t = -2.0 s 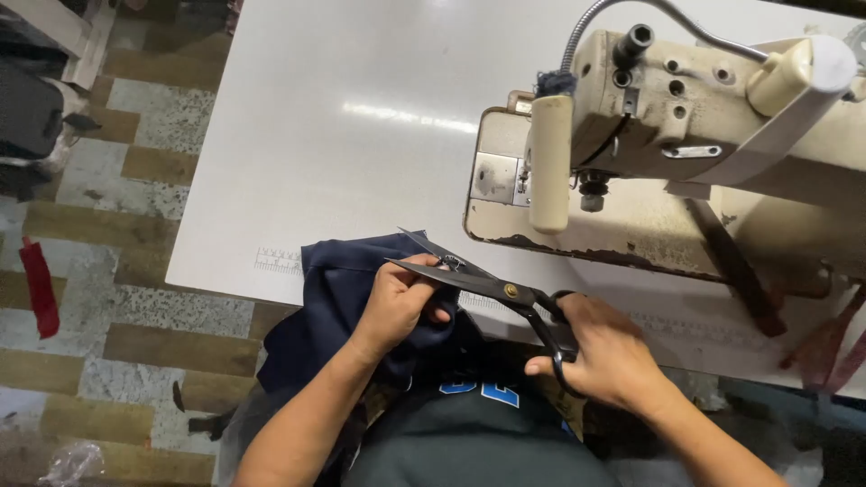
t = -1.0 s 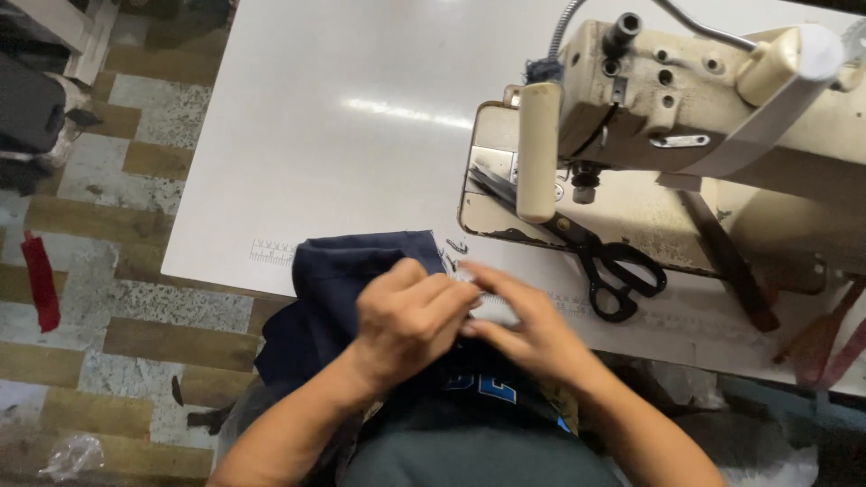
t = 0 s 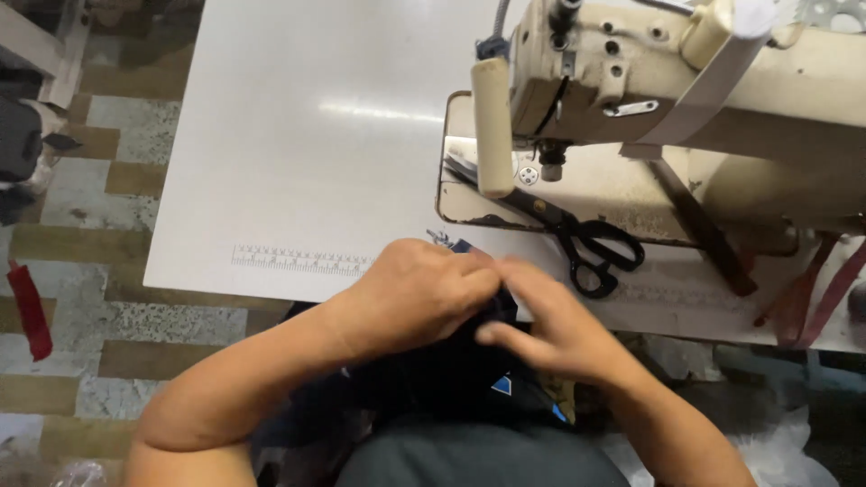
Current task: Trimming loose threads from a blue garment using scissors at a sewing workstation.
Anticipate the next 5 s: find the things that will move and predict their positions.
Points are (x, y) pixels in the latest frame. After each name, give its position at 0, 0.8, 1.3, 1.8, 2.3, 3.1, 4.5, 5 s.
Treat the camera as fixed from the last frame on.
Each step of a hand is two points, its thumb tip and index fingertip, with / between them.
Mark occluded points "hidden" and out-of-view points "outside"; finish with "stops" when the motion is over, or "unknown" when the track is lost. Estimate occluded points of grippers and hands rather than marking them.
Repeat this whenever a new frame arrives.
large black tailor scissors: (541, 207) (541, 207) (541, 207) (522, 223) (481, 290) (472, 281) (454, 285) (450, 258)
navy blue garment: (419, 372) (445, 383) (414, 341) (428, 330) (408, 332) (405, 342) (409, 349) (411, 351)
left hand: (486, 293)/(488, 288) (369, 401)/(375, 396) (381, 302)/(381, 308) (425, 260)/(416, 255) (390, 254)/(383, 252) (408, 272)/(416, 262) (414, 286)/(418, 282) (422, 283)/(418, 268)
right hand: (478, 332)/(478, 275) (632, 431)/(601, 410) (532, 317)/(531, 294) (529, 240)/(527, 221) (485, 303)/(482, 300) (454, 286)/(457, 273) (437, 283)/(434, 274) (424, 279)/(446, 244)

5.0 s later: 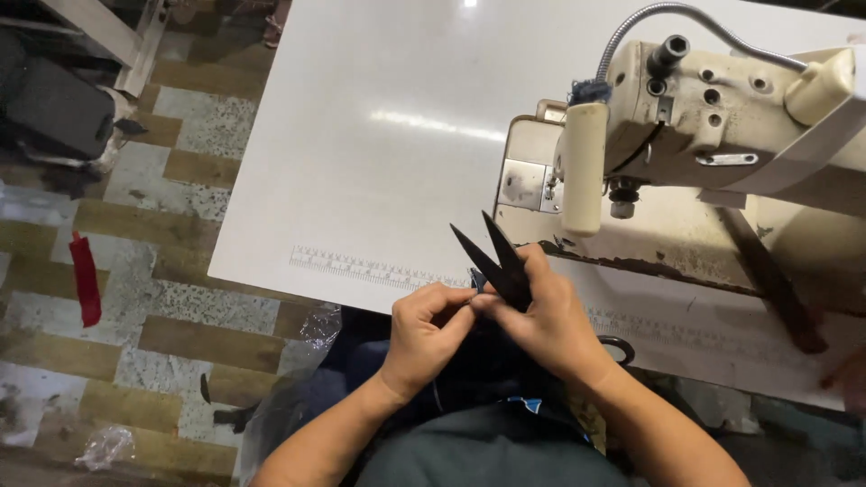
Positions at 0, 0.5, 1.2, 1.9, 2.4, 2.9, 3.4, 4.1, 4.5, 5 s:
large black tailor scissors: (514, 287) (501, 285) (523, 307) (525, 303) (517, 295) (520, 301) (551, 369) (540, 358) (534, 352) (559, 346)
navy blue garment: (460, 372) (454, 372) (463, 368) (459, 364) (462, 368) (452, 369) (481, 377) (478, 376) (479, 381) (484, 376)
left hand: (476, 305)/(474, 290) (478, 309)/(480, 299) (470, 303)/(474, 289) (458, 298)/(464, 289) (472, 305)/(477, 295) (471, 294)/(478, 306) (483, 331)/(499, 333) (474, 320)/(495, 320) (484, 327)/(503, 324) (474, 318)/(488, 314)
right hand: (479, 302)/(504, 270) (482, 301)/(497, 267) (501, 312)/(504, 304) (506, 304)/(513, 305) (490, 304)/(506, 279) (496, 318)/(512, 271) (532, 373)/(538, 368) (524, 363)/(522, 357) (516, 354)/(513, 346) (541, 346)/(534, 339)

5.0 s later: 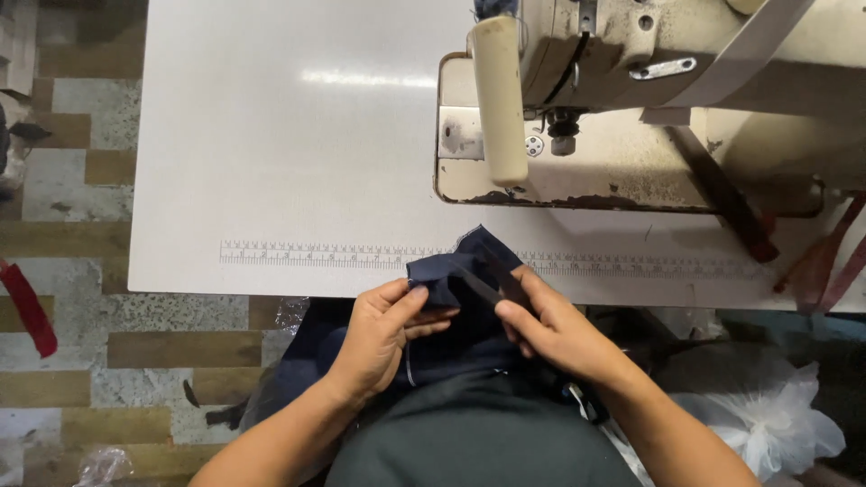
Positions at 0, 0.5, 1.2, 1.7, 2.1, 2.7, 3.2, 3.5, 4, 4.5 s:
large black tailor scissors: (517, 303) (493, 312) (569, 207) (587, 239) stops
navy blue garment: (447, 345) (438, 349) (456, 332) (446, 357) (444, 349) (447, 335) (435, 343) (438, 344) (426, 320) (428, 343)
left hand: (427, 288)/(443, 281) (445, 311)/(451, 295) (420, 270)/(437, 282) (457, 317)/(452, 315) (446, 292)/(438, 309) (419, 250)/(422, 280) (436, 284)/(420, 301) (439, 280)/(423, 304) (395, 262)/(395, 268) (427, 289)/(417, 302)
right hand: (501, 304)/(494, 297) (479, 318)/(471, 316) (533, 209)/(524, 183) (459, 255)/(450, 264) (453, 277)/(450, 267) (455, 227)/(451, 251) (439, 258)/(434, 254) (440, 252)/(428, 249) (475, 239)/(472, 232) (444, 265)/(425, 257)

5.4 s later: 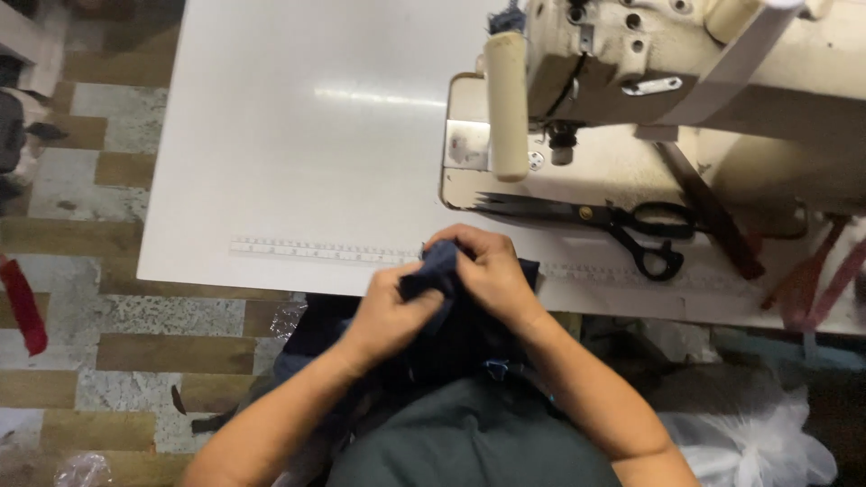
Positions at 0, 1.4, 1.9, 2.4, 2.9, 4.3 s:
navy blue garment: (440, 341) (414, 311) (398, 315) (87, 285) (54, 289) (294, 86)
left hand: (435, 296)/(440, 292) (380, 242)/(381, 204) (402, 279)/(384, 284) unknown
right hand: (443, 245)/(427, 242) (462, 242)/(457, 233) (452, 263)/(445, 237) (247, 349)/(215, 262) (234, 71)/(221, 34) (372, 237)/(340, 215)

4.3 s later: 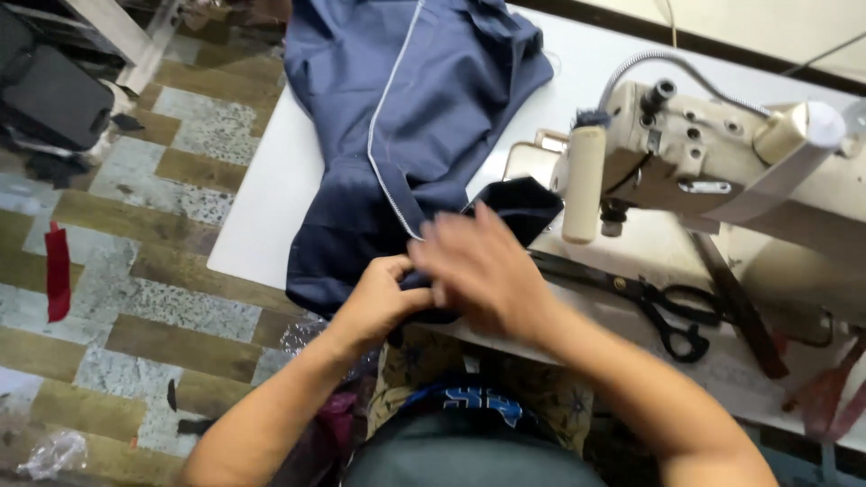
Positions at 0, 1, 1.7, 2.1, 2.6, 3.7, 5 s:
large black tailor scissors: (621, 284) (610, 279) (514, 322) (522, 319) (516, 320) (524, 318) (561, 346)
navy blue garment: (399, 135) (405, 155) (402, 170) (399, 180) (404, 181) (408, 183) (421, 173)
left hand: (444, 285)/(441, 270) (438, 273)/(430, 269) (441, 314)/(436, 291) (418, 335)/(420, 308) (420, 336)/(425, 313) (430, 325)/(437, 303) (424, 303)/(454, 264)
right hand: (439, 272)/(417, 248) (611, 292)/(609, 274) (494, 329)/(489, 321) (495, 326)/(488, 321) (490, 329)/(485, 326) (497, 330)/(487, 318) (520, 347)/(511, 325)

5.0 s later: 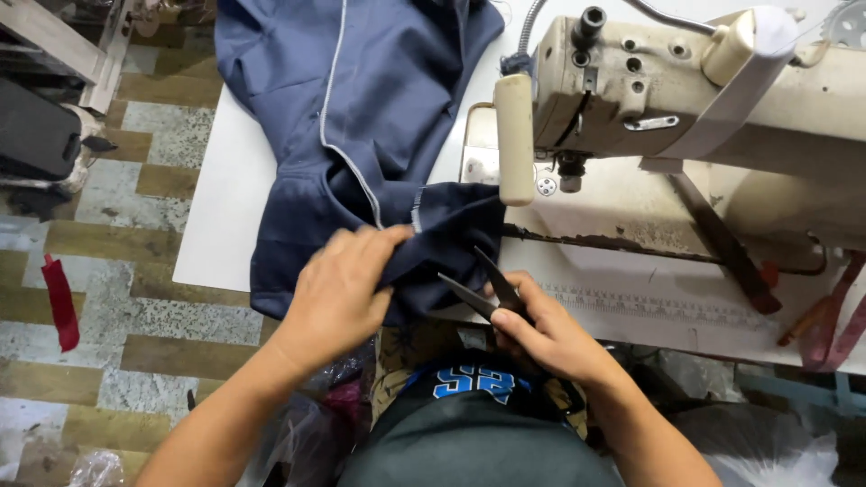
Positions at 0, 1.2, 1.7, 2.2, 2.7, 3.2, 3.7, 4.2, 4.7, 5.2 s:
large black tailor scissors: (511, 311) (460, 298) (468, 299) (470, 299) (512, 303) (513, 245) (487, 324) (479, 320) (476, 321) (479, 311)
navy blue garment: (359, 149) (352, 163) (351, 169) (347, 174) (347, 173) (353, 181) (351, 183) stops
left hand: (385, 284)/(410, 240) (401, 297)/(403, 275) (384, 293)/(396, 276) (380, 313)/(393, 286) (385, 297)/(390, 286) (414, 313)/(419, 297) (423, 319)/(420, 298) (426, 329)/(424, 307) (409, 326)/(415, 308) (408, 330)/(417, 308)
right hand: (492, 314)/(482, 293) (443, 303)/(430, 292) (450, 303)/(441, 294) (456, 300)/(447, 285) (487, 303)/(479, 263) (491, 244)/(493, 232) (478, 329)/(472, 325) (462, 323)/(456, 322) (463, 325)/(459, 323) (467, 313)/(462, 306)

